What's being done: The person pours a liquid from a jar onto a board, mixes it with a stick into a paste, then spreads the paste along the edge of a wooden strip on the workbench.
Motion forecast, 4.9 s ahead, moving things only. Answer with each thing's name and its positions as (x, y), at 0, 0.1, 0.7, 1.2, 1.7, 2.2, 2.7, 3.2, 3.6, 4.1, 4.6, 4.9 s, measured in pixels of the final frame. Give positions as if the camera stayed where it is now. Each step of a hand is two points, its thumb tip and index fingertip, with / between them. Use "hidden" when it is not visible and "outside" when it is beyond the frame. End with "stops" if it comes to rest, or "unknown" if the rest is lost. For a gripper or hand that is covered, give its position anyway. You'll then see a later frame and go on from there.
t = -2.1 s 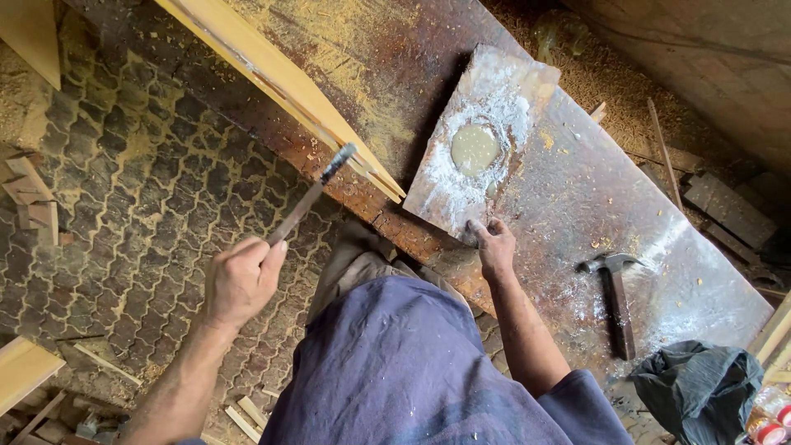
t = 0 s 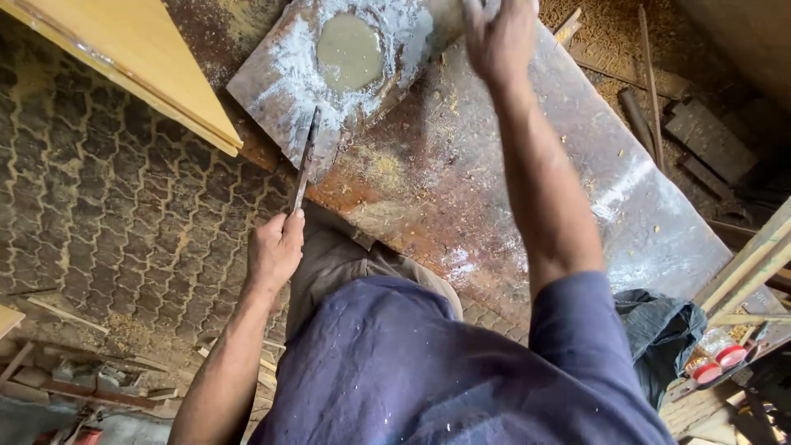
long flat spreading stick: (298, 201) (299, 203) (305, 202) (289, 184) (292, 186) (345, 210) (345, 220) (270, 228) (230, 199) (277, 225) (262, 228) (268, 232)
rectangular mixing board with paste: hidden (346, 50) (365, 85) (369, 92) (364, 91) (370, 92) (371, 99) (382, 100) (381, 100) (381, 98) (381, 96) (387, 102)
left hand: (300, 214)/(298, 235) (302, 215)/(299, 234) (303, 209)/(300, 230) (289, 192)/(282, 214) (289, 192)/(279, 216) (347, 208)/(345, 232) (349, 215)/(347, 242) (265, 244)/(273, 271) (231, 209)/(249, 235) (278, 240)/(291, 256) (265, 245)/(275, 261) (261, 245)/(268, 262)

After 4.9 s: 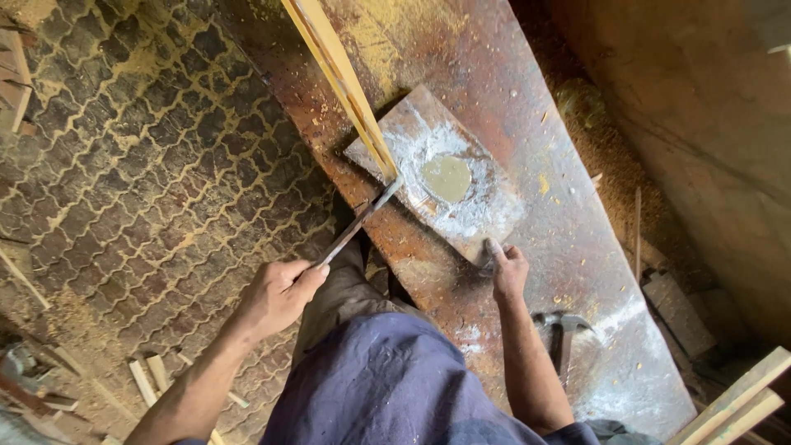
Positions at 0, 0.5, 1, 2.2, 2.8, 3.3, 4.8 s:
long flat spreading stick: (326, 258) (260, 141) (296, 198) outside outside outside outside
rectangular mixing board with paste: (438, 176) (444, 179) (443, 173) (467, 197) (463, 193) (459, 195) hidden
left hand: (318, 268)/(314, 286) (265, 156)/(270, 182) (294, 209)/(293, 234) outside outside (171, 13)/(177, 38) outside
right hand: (492, 241)/(492, 247) (499, 240)/(498, 244) (497, 238)/(496, 242) (513, 243)/(509, 254) (512, 240)/(507, 249) (510, 242)/(505, 252) (508, 237)/(508, 243)

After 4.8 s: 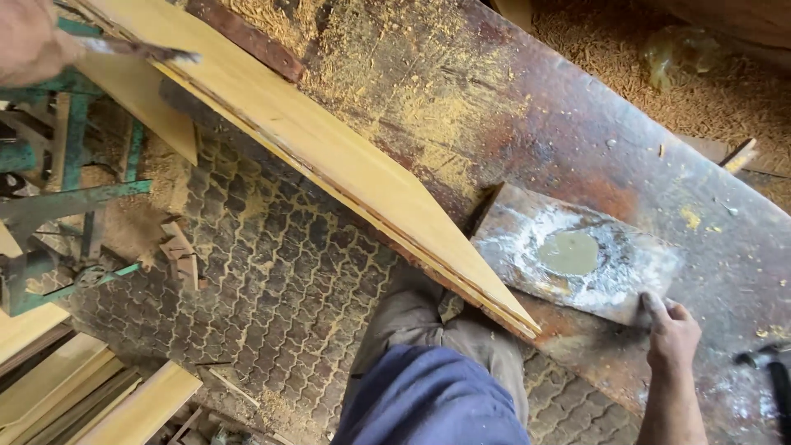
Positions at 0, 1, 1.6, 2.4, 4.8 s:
long flat spreading stick: (74, 44) (386, 318) (503, 325) (399, 291) (249, 132)
left hand: (104, 68)/(83, 67) (410, 326)/(388, 324) (503, 328)/(497, 343) (404, 291)/(398, 307) (259, 139)/(261, 154)
right hand: (652, 296)/(653, 298) (641, 284)/(641, 292) (663, 275)/(663, 283) (660, 298)/(654, 288) unknown

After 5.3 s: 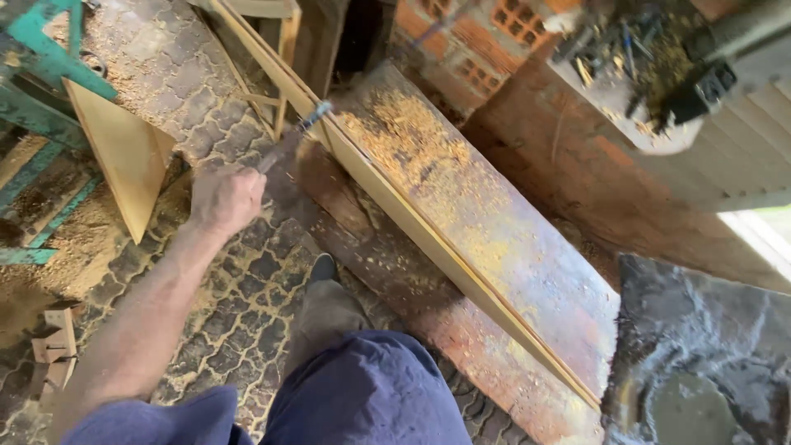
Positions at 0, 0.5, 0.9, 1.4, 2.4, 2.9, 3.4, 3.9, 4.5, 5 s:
long flat spreading stick: (263, 167) (212, 109) (303, 237) (384, 350) (358, 327) (292, 247) (252, 205) (244, 186) (276, 237) (224, 35)
rectangular mixing board with paste: hidden (615, 304) (533, 266) (522, 273) (519, 266) (546, 266) (559, 279) (573, 281) (586, 298) (596, 319)
left hand: (266, 181)/(255, 196) (221, 126)/(219, 135) (304, 262)/(285, 280) (394, 362)/(367, 367) (345, 341)/(347, 363) (299, 253)/(292, 275) (260, 211)/(245, 230) (253, 197)/(236, 219) (278, 250)/(261, 263) (247, 57)/(185, 49)

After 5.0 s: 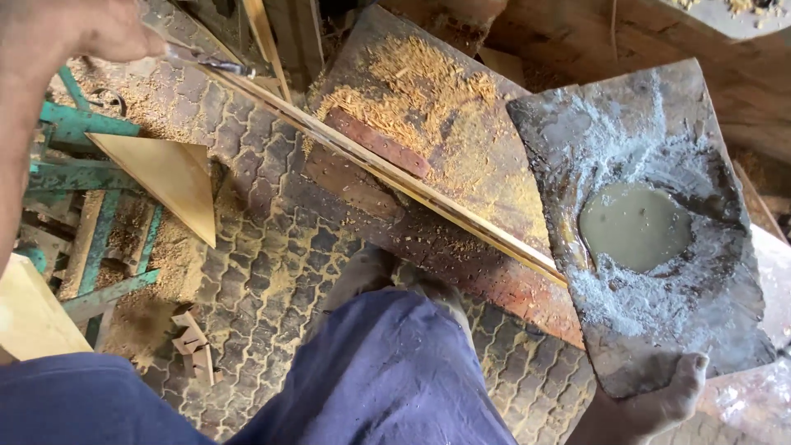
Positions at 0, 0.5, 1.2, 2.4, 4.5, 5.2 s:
long flat spreading stick: (142, 44) (256, 163) (270, 212) (353, 253) (253, 122) (311, 157)
rectangular mixing board with paste: (639, 226) (663, 228) (655, 212) (678, 219) (763, 307) outside
left hand: (174, 60)/(114, 75) (257, 176)/(227, 191) (278, 221)/(270, 233) (351, 259)/(342, 279) (263, 135)/(268, 145) (325, 172)/(327, 186)
right hand: (695, 364)/(662, 390) (721, 369)/(691, 394) (733, 346)/(705, 374) (749, 360)/(720, 385) outside outside

